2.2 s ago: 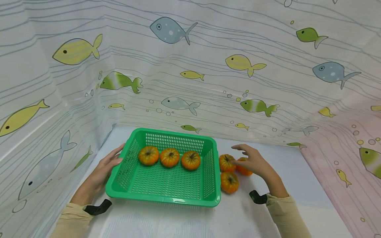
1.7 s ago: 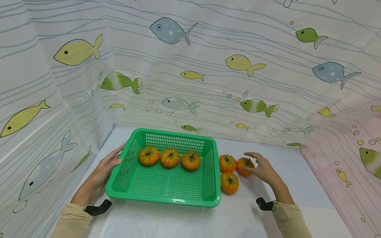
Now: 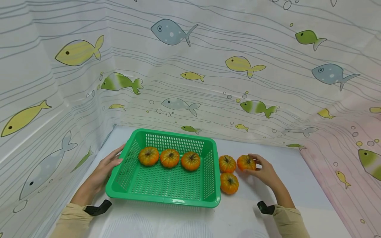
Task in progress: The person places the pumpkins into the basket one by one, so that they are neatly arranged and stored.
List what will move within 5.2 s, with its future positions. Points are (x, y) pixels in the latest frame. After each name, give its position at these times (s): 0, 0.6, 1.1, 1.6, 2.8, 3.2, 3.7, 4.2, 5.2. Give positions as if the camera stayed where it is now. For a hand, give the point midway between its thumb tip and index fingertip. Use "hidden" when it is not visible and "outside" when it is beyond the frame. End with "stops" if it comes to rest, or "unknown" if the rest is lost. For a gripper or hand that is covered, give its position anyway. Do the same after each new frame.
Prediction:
small orange pumpkin: (246, 163) (241, 158) (233, 154) (222, 152) (184, 158) (176, 159) (163, 167) (151, 173) (148, 176)
right hand: (243, 163) (237, 157) (230, 153) (218, 152) (179, 158) (171, 160) (157, 168) (145, 174) (143, 177)

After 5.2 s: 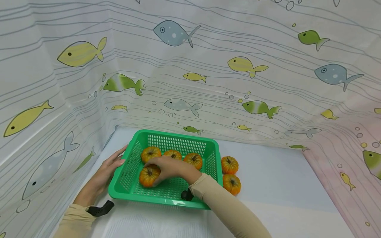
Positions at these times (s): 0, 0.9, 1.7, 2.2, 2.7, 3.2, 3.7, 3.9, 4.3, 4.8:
right hand: (144, 178) (143, 176) (147, 165) (166, 152) (203, 148) (227, 166) (227, 179) (227, 181) (227, 183) (226, 184)

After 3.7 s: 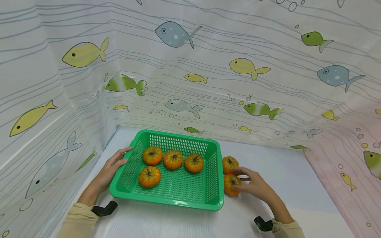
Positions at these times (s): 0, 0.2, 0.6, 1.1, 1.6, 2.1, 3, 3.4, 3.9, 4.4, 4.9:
small orange pumpkin: (232, 185) (232, 185) (232, 186) (232, 186) (232, 186) (232, 186) (234, 181) (237, 174) (235, 168) (229, 164) (220, 162)
right hand: (228, 180) (228, 181) (228, 184) (227, 185) (228, 185) (228, 185) (232, 180) (235, 173) (233, 167) (228, 164) (219, 162)

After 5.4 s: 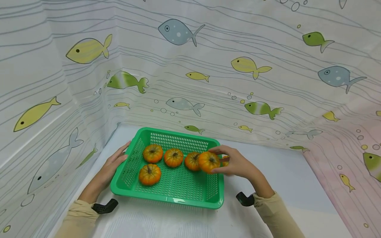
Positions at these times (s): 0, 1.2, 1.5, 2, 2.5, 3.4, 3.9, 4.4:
small orange pumpkin: (209, 163) (180, 168) (175, 174) (172, 177) stops
right hand: (206, 162) (174, 169) (170, 174) (166, 178) (167, 177) (166, 177) (166, 176) (168, 173)

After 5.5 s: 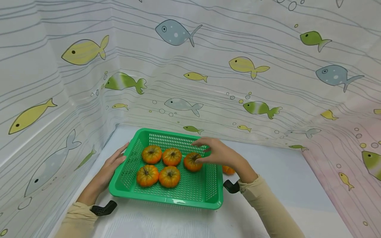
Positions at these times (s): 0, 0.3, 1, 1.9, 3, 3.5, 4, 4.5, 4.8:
small orange pumpkin: (229, 169) (229, 169) (229, 169) (230, 165) (230, 166) (230, 164) (231, 159) (231, 155) (229, 154)
right hand: (190, 154) (202, 152) (219, 155) (224, 163) (226, 163) (227, 162) (228, 158) (228, 154) (226, 153)

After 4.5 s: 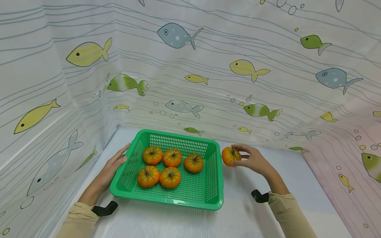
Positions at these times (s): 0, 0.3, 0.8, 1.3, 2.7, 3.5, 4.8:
small orange pumpkin: (231, 156) (229, 155) (222, 155) (213, 159) (193, 175) (190, 182) (192, 181)
right hand: (228, 155) (226, 154) (218, 155) (208, 159) (185, 176) (184, 186) (189, 169)

